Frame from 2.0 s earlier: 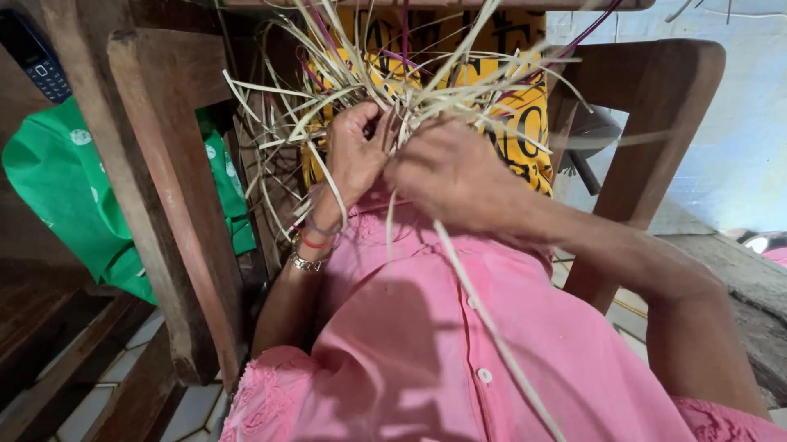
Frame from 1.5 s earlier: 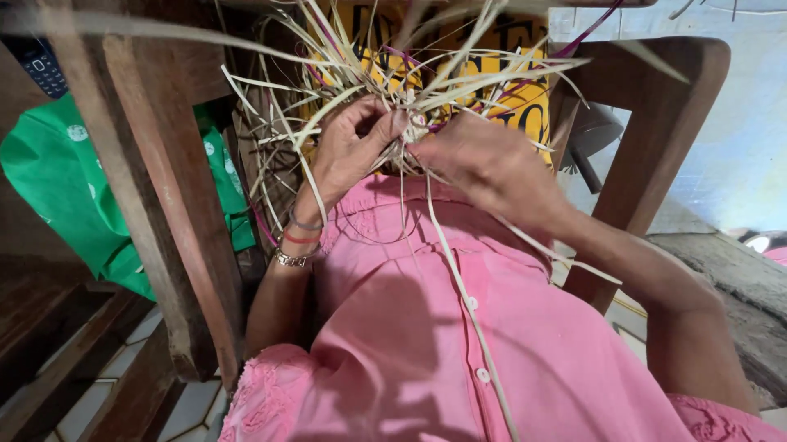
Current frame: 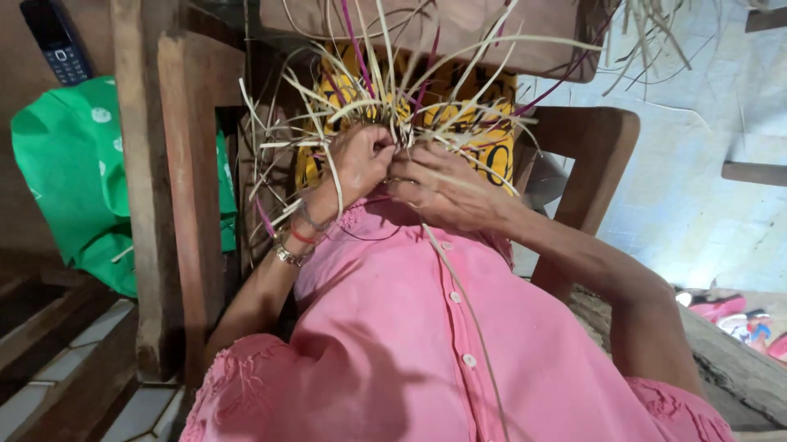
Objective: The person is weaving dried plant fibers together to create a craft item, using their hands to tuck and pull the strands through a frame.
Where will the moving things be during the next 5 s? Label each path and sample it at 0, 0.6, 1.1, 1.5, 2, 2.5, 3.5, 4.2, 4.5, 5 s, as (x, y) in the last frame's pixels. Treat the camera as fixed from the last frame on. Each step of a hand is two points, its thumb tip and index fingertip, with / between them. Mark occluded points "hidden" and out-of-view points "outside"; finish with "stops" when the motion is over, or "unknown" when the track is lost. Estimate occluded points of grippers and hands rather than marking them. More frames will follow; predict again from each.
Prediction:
woven cream and purple plant-fiber craft: (400, 136) (409, 136) (395, 113) (398, 110) (398, 110) (392, 90) (405, 104) (407, 96) (407, 107) (405, 98)
left hand: (395, 150)/(390, 153) (389, 156)/(398, 149) (391, 146)/(393, 138) (394, 131)/(397, 125) (388, 132)/(394, 121) (400, 129)/(395, 116) (402, 125)/(401, 121) (397, 120)/(397, 122) (399, 118)/(402, 123) (400, 117)/(394, 127)
right hand: (402, 198)/(394, 192) (440, 154)/(426, 150) (405, 134)/(407, 116) (417, 134)/(414, 127) (410, 129)/(406, 121) (405, 97)/(399, 89) (428, 119)/(429, 113) (432, 81)/(427, 78) (430, 118)/(428, 119) (418, 106)/(415, 101)

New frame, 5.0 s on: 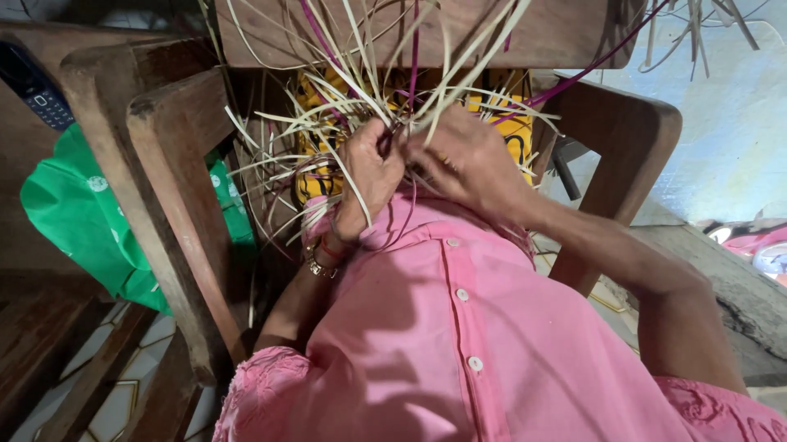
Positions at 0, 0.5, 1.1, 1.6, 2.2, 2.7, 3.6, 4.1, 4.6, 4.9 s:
woven cream and purple plant-fiber craft: (400, 128) (405, 143) (402, 146) (396, 155) (375, 147) (378, 142) (381, 142) (380, 136) (393, 146) (393, 140)
left hand: (398, 137)/(394, 146) (406, 130)/(401, 138) (396, 148)/(396, 148) (398, 149)/(392, 152) (381, 161)/(383, 157) (378, 169)/(385, 151) (384, 166)/(384, 161) (380, 156)/(383, 152) (388, 150)/(391, 155) (389, 152)/(394, 150)
right hand: (413, 158)/(410, 148) (377, 230)/(371, 218) (368, 222)/(379, 227) (364, 235)/(371, 239) (393, 164)/(380, 162) (391, 164)/(385, 147) (388, 153)/(384, 143) (388, 146)/(382, 142) (415, 154)/(423, 130) (405, 147)/(405, 143)

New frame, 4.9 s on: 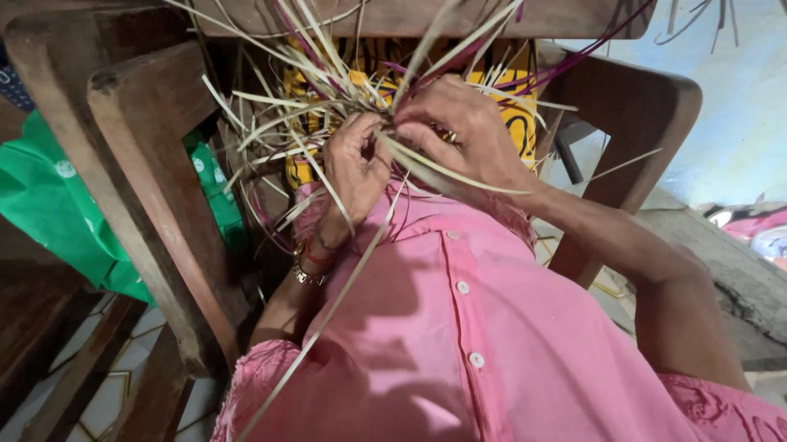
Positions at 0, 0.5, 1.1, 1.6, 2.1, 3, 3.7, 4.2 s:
woven cream and purple plant-fiber craft: (389, 123) (389, 123) (386, 121) (398, 126) (387, 128) (366, 125) (376, 124) (385, 125)
left hand: (384, 137)/(390, 134) (384, 130)/(390, 135) (388, 125)/(386, 135) (388, 129)/(389, 141) (387, 128)/(389, 137) (380, 144)/(378, 146) (375, 163)/(389, 141) (377, 149)/(383, 132)
right hand: (401, 130)/(401, 125) (400, 141)/(397, 138) (410, 148)/(392, 150) (431, 149)/(436, 151) (377, 206)/(373, 194) (391, 163)/(373, 159) (411, 145)/(381, 136) (396, 147)/(402, 148)

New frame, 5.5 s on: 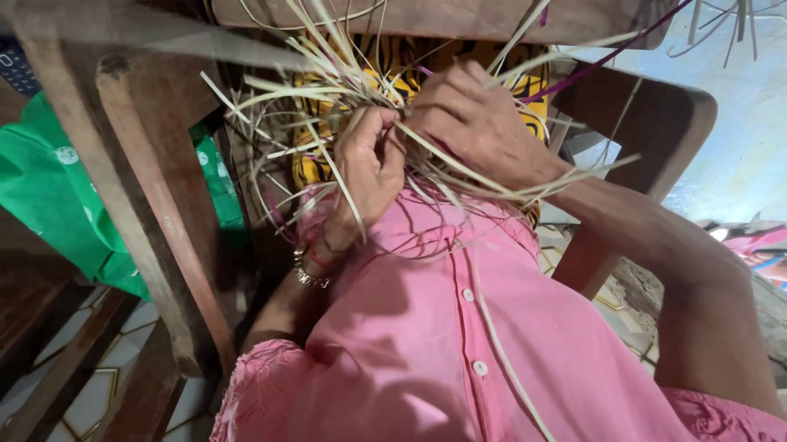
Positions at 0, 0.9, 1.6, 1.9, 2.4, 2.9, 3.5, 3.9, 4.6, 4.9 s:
woven cream and purple plant-fiber craft: (398, 118) (372, 135) (365, 115) (373, 115) (352, 98) (355, 96) (368, 108) (380, 128) (368, 110) (357, 102)
left hand: (387, 137)/(394, 126) (369, 136)/(366, 155) (364, 130)/(368, 125) (367, 123)/(366, 114) (362, 120)/(363, 128) (369, 119)/(369, 133) (382, 109)/(370, 126) (378, 131)/(376, 135) (364, 125)/(360, 123) (355, 136)/(362, 130)
right hand: (409, 142)/(405, 121) (435, 260)/(416, 254) (372, 147)/(381, 142) (414, 111)/(409, 127) (361, 107)/(357, 95) (361, 106)/(354, 90) (346, 195)/(363, 199) (370, 230)/(390, 225) (391, 135)/(387, 114) (372, 127)/(358, 97)

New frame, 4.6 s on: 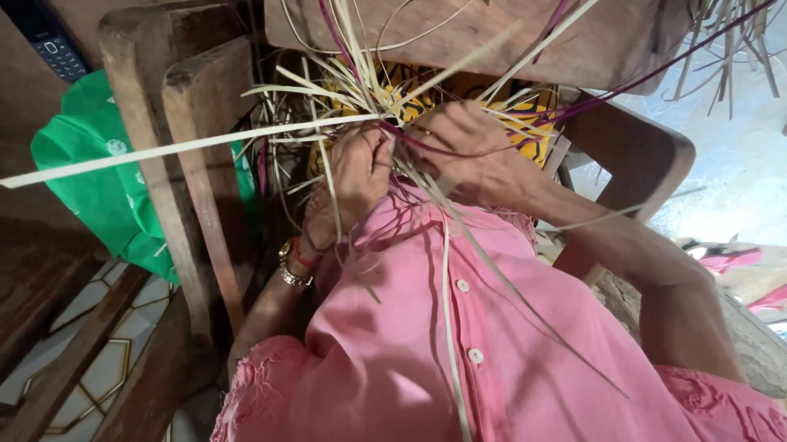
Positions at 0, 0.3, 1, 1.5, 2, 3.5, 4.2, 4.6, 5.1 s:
woven cream and purple plant-fiber craft: (395, 133) (387, 127) (395, 133) (403, 134) (403, 135) (404, 120) (415, 126) (419, 128) (421, 140)
left hand: (388, 143)/(384, 140) (380, 153)/(387, 149) (384, 160)/(392, 150) (401, 152)/(402, 153) (407, 152)/(405, 152) (408, 149)/(412, 145) (427, 134)/(418, 125) (421, 135)/(417, 138) (424, 138)/(420, 135)
right hand: (416, 160)/(413, 142) (402, 155)/(390, 125) (405, 166)/(402, 155) (418, 159)/(407, 150) (424, 159)/(415, 159) (414, 129)/(417, 120) (428, 120)/(435, 118) (426, 138)/(430, 144) (449, 189)/(433, 204)

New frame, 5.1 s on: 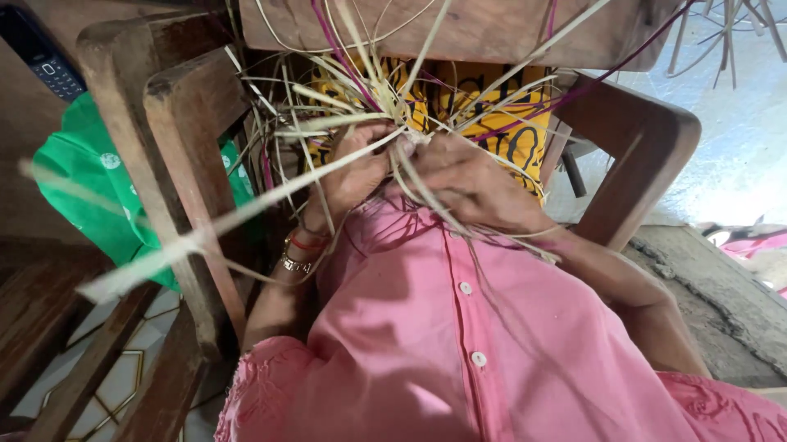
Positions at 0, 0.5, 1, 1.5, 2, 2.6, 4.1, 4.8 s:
woven cream and purple plant-fiber craft: (406, 138) (403, 133) (402, 141) (408, 145) (410, 142) (413, 137) outside outside
left hand: (413, 136)/(409, 134) (401, 149)/(405, 148) (396, 169)/(404, 155) (402, 155)/(400, 154) (410, 159)/(404, 153) (412, 143)/(417, 145) (397, 15)/outside outside/(412, 31)
right hand: (430, 185)/(416, 201) (417, 159)/(408, 149) (416, 172)/(409, 160) (423, 168)/(415, 156) (426, 166)/(415, 154) (422, 165)/(427, 161) (436, 11)/outside (429, 84)/(426, 68)

